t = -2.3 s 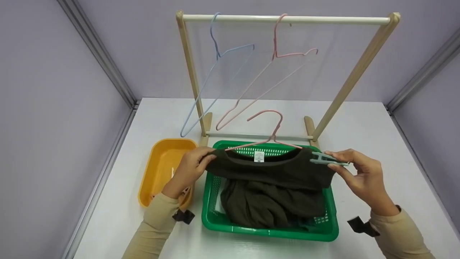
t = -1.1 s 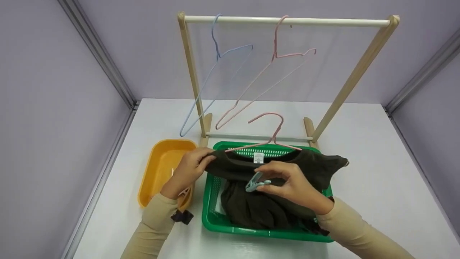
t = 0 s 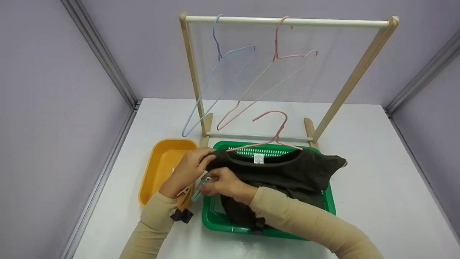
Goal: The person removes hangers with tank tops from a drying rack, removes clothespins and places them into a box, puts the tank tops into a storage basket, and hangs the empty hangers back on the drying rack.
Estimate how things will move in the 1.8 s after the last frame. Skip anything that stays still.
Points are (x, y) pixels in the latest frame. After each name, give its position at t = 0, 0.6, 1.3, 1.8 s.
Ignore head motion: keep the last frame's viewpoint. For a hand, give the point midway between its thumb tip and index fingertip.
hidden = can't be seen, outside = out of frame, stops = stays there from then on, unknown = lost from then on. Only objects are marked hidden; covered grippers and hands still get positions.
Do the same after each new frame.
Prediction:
right hand: (201, 184) (183, 183) (181, 184) unknown

